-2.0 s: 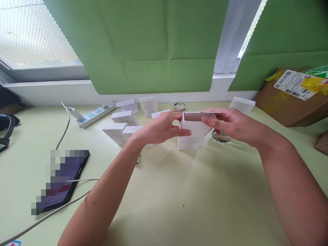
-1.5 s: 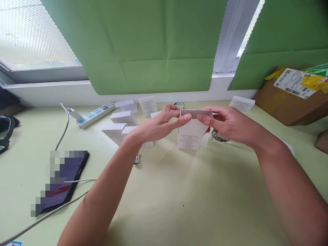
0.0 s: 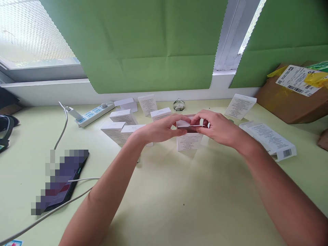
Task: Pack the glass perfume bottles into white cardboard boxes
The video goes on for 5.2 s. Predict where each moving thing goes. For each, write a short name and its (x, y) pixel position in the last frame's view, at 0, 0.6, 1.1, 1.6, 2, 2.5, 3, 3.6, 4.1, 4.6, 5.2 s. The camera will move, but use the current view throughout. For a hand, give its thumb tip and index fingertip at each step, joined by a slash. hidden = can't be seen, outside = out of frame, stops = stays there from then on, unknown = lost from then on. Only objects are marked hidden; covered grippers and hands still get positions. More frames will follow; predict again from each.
white printed perfume box: (189, 141) (191, 140) (190, 141) (190, 141) (191, 142) (193, 138) stops
white cardboard insert: (190, 128) (192, 126) (191, 126) (191, 126) (191, 127) (194, 122) (196, 119) (196, 122) (200, 119) (198, 121) (196, 122)
left hand: (186, 131)/(194, 124) (190, 131)/(195, 119) (189, 130)/(195, 119) (189, 131)/(195, 120) (188, 131)/(195, 120) (189, 127)/(197, 116) (190, 127)/(196, 123) (189, 135)/(199, 112) (191, 135)/(192, 97) (189, 135)/(192, 98) (195, 128)/(194, 107)
right hand: (193, 127)/(191, 127) (195, 121)/(197, 126) (193, 127)/(192, 127) (194, 129)/(190, 126) (193, 129)/(189, 126) (200, 119)/(198, 121) (201, 116)/(200, 120) (204, 114)/(203, 118) (209, 104)/(208, 109) (206, 113)/(209, 116) (200, 125)/(201, 118)

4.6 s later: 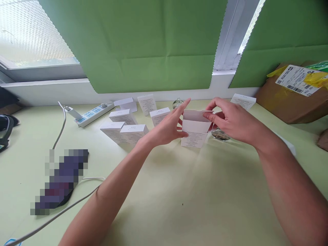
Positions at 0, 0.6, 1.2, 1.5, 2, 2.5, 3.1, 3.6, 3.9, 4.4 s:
round glass perfume bottle: (220, 135) (220, 135) (220, 135) (220, 135) (220, 135) (220, 135) (219, 132) hidden hidden (189, 123)
left hand: (188, 135)/(191, 99) (194, 128)/(193, 107) (193, 126)/(194, 111) (194, 127)/(193, 111) (193, 128)/(192, 111) (188, 120)/(190, 122) (191, 128)/(201, 121) (192, 129)/(200, 122) (190, 131)/(195, 128) (186, 131)/(199, 124)
right hand: (204, 113)/(208, 116) (199, 125)/(200, 119) (198, 129)/(198, 116) (198, 129)/(197, 117) (199, 130)/(197, 113) (229, 125)/(228, 116) (222, 131)/(218, 122) (230, 113)/(234, 82) (208, 118)/(205, 106) (205, 121)/(199, 114)

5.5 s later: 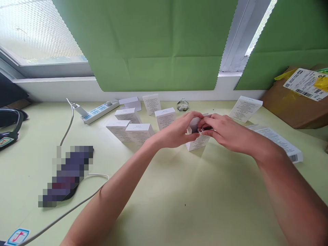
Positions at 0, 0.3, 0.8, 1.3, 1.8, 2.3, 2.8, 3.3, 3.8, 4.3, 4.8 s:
round glass perfume bottle: (201, 130) (199, 128) (199, 127) (202, 130) (204, 130) (202, 128) (199, 129) (198, 126) (197, 127) (197, 127) (194, 127)
left hand: (200, 135)/(205, 121) (200, 130)/(205, 121) (199, 130)/(203, 120) (200, 132)/(205, 121) (199, 133)/(205, 121) (198, 120)/(204, 117) (191, 114)/(190, 120) (194, 120)/(193, 123) (194, 117)/(194, 125) (194, 122)/(191, 125) (192, 117)/(191, 126)
right hand: (203, 131)/(200, 133) (211, 121)/(207, 118) (204, 127)/(198, 121) (205, 131)/(198, 123) (205, 133)/(198, 124) (214, 120)/(200, 123) (207, 123)/(194, 125) (205, 139)/(193, 125) (196, 143)/(191, 136) (202, 146)/(191, 130) (195, 144)/(192, 138)

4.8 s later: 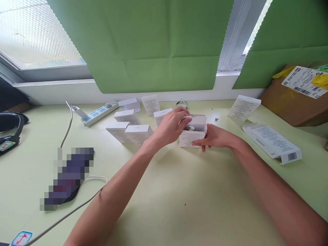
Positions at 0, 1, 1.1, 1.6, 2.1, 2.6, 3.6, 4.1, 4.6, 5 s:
white printed perfume box: (192, 139) (191, 139) (192, 139) (195, 138) (193, 139) (193, 139) (188, 135) (198, 142) (215, 145) (218, 147)
white cardboard insert: (197, 124) (191, 119) (193, 119) (198, 123) (195, 125) (196, 131) (191, 123) (206, 130) (229, 137) (236, 143)
round glass perfume bottle: (191, 128) hidden hidden hidden (194, 131) (194, 136) hidden hidden hidden hidden
left hand: (190, 118)/(189, 127) (188, 107)/(187, 113) (188, 106)/(187, 112) (192, 119)/(195, 119) (190, 129)/(194, 125) (188, 138)/(198, 130) (188, 124)/(193, 126) (205, 158)/(207, 125) (213, 162)/(213, 130) (212, 164)/(210, 134)
right hand: (193, 144)/(191, 138) (194, 148)/(193, 145) (194, 148)/(193, 144) (200, 130)/(192, 119) (199, 133)/(192, 119) (198, 143)/(189, 125) (199, 130)/(193, 133) (208, 140)/(212, 151) (225, 146)/(222, 148) (228, 150)/(227, 151)

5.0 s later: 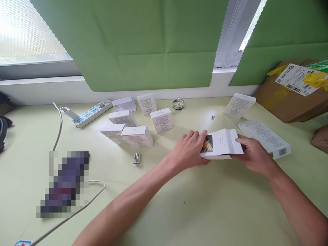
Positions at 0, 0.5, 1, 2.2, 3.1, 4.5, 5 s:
white printed perfume box: (215, 146) (209, 142) (201, 141) (194, 135) (188, 134) (197, 138) (185, 157)
white cardboard insert: (233, 142) (227, 140) hidden (269, 141) (198, 149) (251, 133) (206, 128)
round glass perfume bottle: hidden (237, 138) (234, 144) hidden (230, 147) stops
left hand: (209, 162)/(208, 133) (204, 158)/(202, 132) (198, 155)/(195, 131) (191, 148)/(188, 128) (181, 162)/(173, 139) (202, 150)/(200, 124) (182, 158)/(184, 130)
right hand: (225, 149)/(224, 150) (243, 137)/(240, 132) (249, 136)/(243, 133) (269, 136)/(275, 124) (209, 161)/(201, 142) (231, 142)/(230, 129) (202, 144)/(193, 134)

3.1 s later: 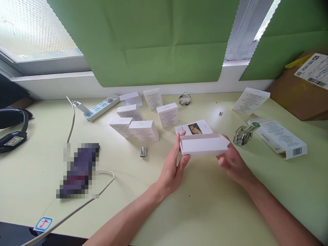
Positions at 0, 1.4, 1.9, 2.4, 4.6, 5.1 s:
white printed perfume box: (195, 129) (204, 134) (190, 152) (192, 148) (190, 147) (190, 150)
white cardboard insert: (204, 145) (263, 129) (214, 123) (208, 118) (196, 126) (196, 132)
left hand: (186, 156)/(178, 134) (208, 146)/(207, 120) (188, 153)/(190, 125) (190, 147)/(185, 132) (183, 140)/(184, 128) (182, 141)/(184, 128)
right hand: (216, 156)/(207, 138) (240, 138)/(239, 125) (209, 139)/(200, 129) (217, 109)/(208, 112) (205, 117)/(205, 124) (202, 125)/(203, 124)

